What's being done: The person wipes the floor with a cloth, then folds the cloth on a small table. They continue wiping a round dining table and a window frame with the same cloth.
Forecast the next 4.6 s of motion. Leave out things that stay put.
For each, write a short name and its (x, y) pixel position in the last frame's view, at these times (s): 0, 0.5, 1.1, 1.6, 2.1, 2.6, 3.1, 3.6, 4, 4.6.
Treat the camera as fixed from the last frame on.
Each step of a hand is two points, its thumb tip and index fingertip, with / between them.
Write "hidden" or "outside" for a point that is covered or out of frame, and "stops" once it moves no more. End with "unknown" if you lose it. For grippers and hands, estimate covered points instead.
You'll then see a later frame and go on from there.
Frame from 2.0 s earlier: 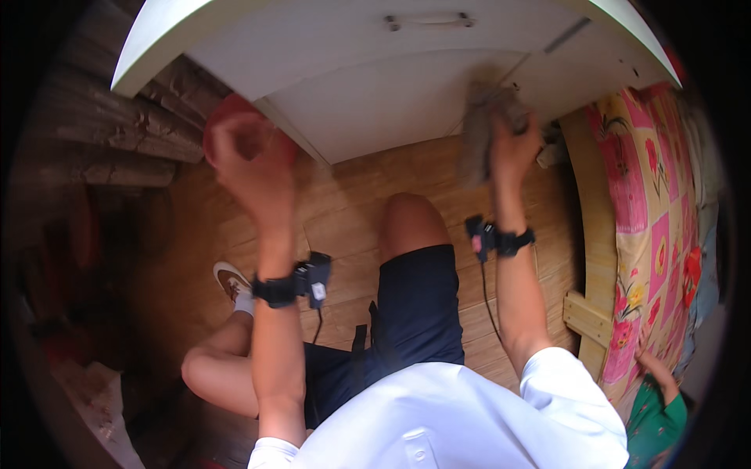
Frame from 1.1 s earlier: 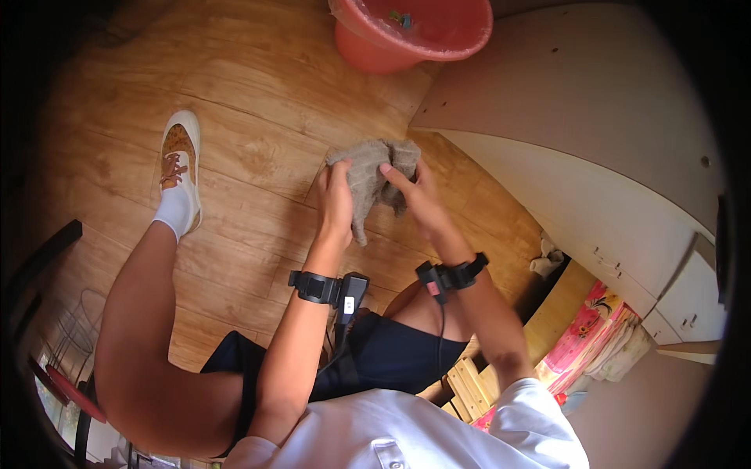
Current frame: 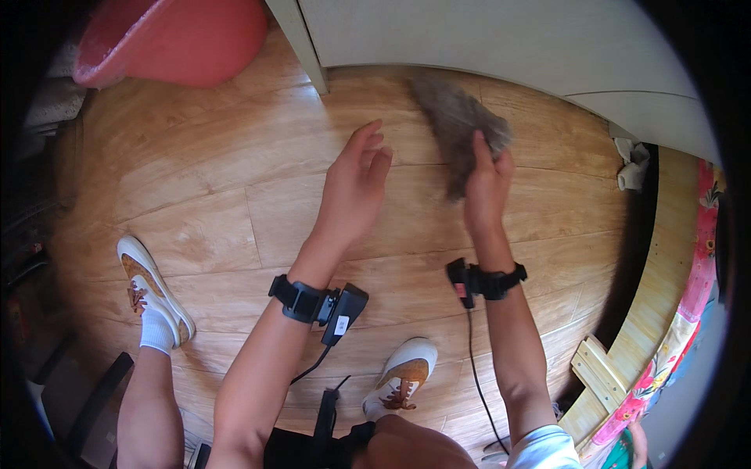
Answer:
grey-brown cleaning cloth: (460, 123) (333, 96) (341, 102) (404, 91) (387, 77) (472, 87) (463, 79) (457, 75) (504, 62) (666, 97)
left hand: (383, 151)/(382, 134) (302, 131)/(305, 119) (313, 118)/(318, 113) (382, 71)/(378, 76) (362, 77)/(366, 72) (463, 80)/(456, 78) (457, 89)/(447, 88) (461, 65)/(437, 63) (510, 56)/(485, 49) (660, 87)/(657, 77)
right hand: (478, 130)/(474, 123) (328, 94)/(326, 101) (393, 83)/(366, 63) (440, 83)/(421, 62) (395, 75)/(392, 72) (487, 86)/(480, 80) (467, 84)/(456, 72) (525, 168)/(545, 152) (580, 230)/(603, 226) (602, 250)/(628, 244)

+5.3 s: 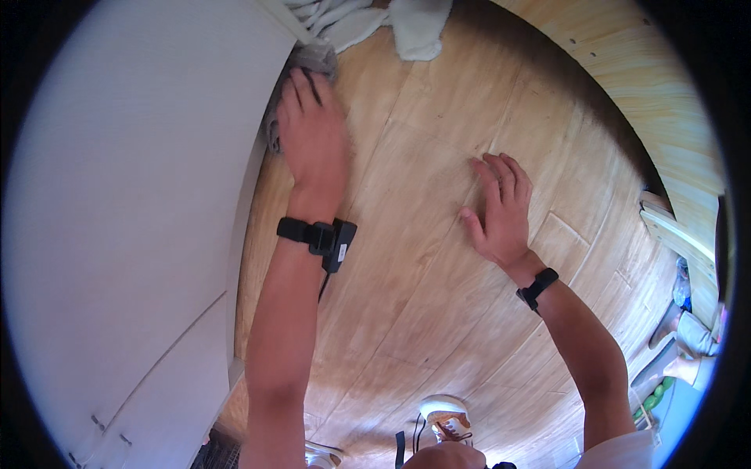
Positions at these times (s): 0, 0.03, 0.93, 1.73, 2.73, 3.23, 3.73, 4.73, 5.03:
grey-brown cleaning cloth: (307, 70) (310, 69) (335, 86) (318, 151) (266, 340) (262, 350) (294, 362) (250, 373) (249, 357)
left hand: (319, 108)/(311, 72) (321, 108)/(314, 74) (348, 126)/(339, 98) (350, 172)/(344, 148) (302, 341)/(284, 329) (292, 360)/(273, 355) (294, 369)/(287, 365) (265, 375)/(249, 370) (264, 370)/(252, 365)
right hand: (461, 208)/(477, 162) (462, 207)/(478, 162) (371, 126)/(355, 104) (325, 139)/(320, 123) (267, 337)/(260, 325) (267, 360)/(273, 350) (312, 365)/(289, 353) (255, 369)/(236, 367) (265, 352)/(240, 343)

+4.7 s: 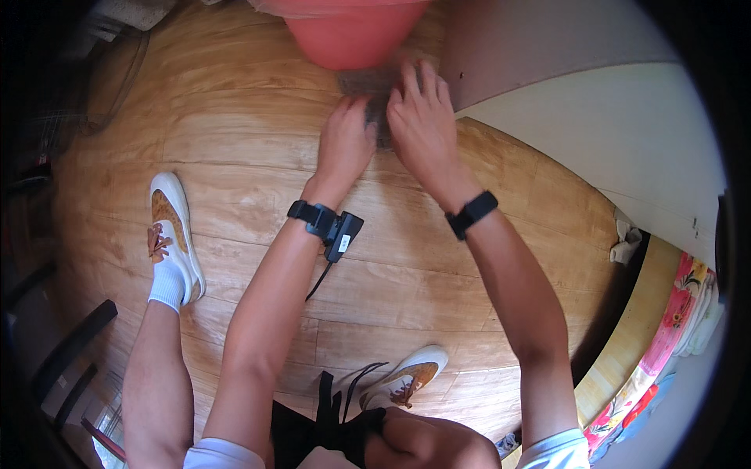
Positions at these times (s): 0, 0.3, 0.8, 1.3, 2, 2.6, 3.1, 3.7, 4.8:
grey-brown cleaning cloth: (375, 100) (383, 91) (369, 137) (436, 85) (418, 63) (392, 125) (338, 73) (303, 96) (331, 170)
left hand: (368, 122)/(370, 94) (377, 120)/(375, 98) (364, 160)/(362, 141) (401, 119)/(393, 100) (407, 75)/(408, 62) (379, 139)/(380, 129) (324, 77)/(330, 68) (280, 104)/(278, 97) (332, 188)/(316, 151)
right hand: (406, 114)/(402, 79) (388, 115)/(396, 75) (384, 158)/(387, 131) (399, 101)/(395, 86) (421, 65)/(420, 47) (376, 151)/(397, 117) (316, 96)/(342, 65) (284, 69)/(281, 79) (344, 180)/(321, 148)

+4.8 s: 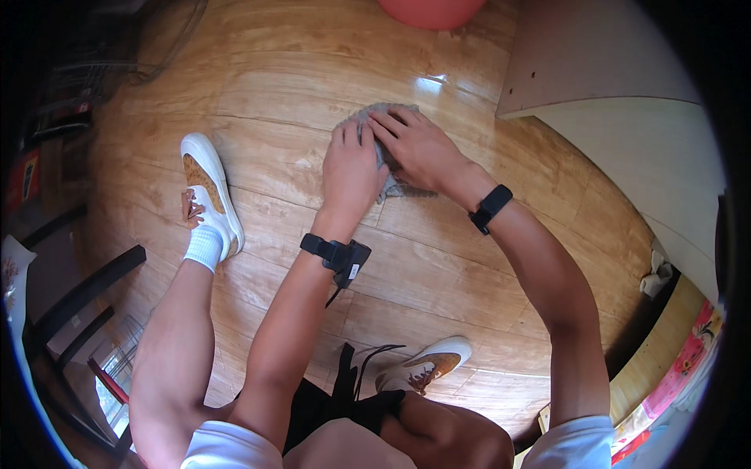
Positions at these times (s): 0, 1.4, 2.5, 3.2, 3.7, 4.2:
grey-brown cleaning cloth: (383, 147) hidden hidden outside hidden hidden

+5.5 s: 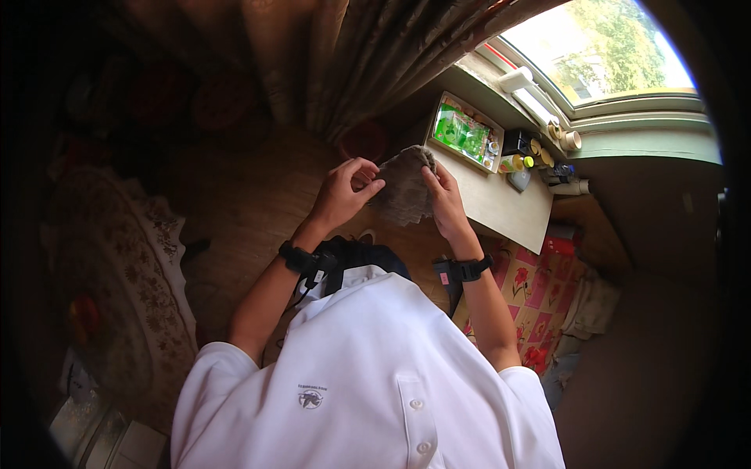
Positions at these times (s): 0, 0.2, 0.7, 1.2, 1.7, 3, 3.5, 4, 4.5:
grey-brown cleaning cloth: (402, 185) (394, 165) (384, 158) (393, 143) (369, 113) (344, 77) (346, 68) (359, 85) (400, 135)
left hand: (380, 182)/(374, 171) (398, 190)/(391, 169) (339, 130)/(339, 124) (343, 113)/(349, 109) (325, 56)/(332, 50) outside (246, 17)/outside (257, 45)/(260, 36) (343, 111)/(343, 102)
right hand: (423, 167)/(413, 165) (410, 160)/(398, 157) (426, 142)/(423, 141) (441, 147)/(436, 139) (443, 102)/(444, 99) (459, 61)/(455, 54) (485, 32)/(474, 22) (482, 55)/(473, 41) (483, 140)/(476, 144)

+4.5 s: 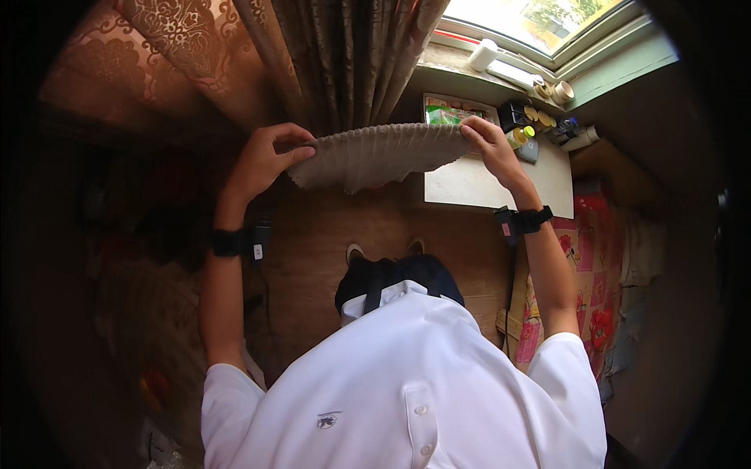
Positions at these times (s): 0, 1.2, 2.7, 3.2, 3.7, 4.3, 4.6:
grey-brown cleaning cloth: (378, 154) (476, 186) (524, 182) (575, 189) (567, 176) (541, 199) (542, 192)
left hand: (314, 152)/(313, 144) (446, 210)/(450, 205) (494, 170)/(494, 165) (556, 170)/(556, 166) (558, 188)/(560, 185) (535, 223)/(535, 220) (531, 204)/(530, 198)
right hand: (462, 128)/(458, 134) (516, 205)/(514, 207) (562, 190)/(558, 192) (604, 190)/(601, 191) (591, 200)/(589, 198) (563, 224)/(561, 223) (562, 205)/(564, 198)

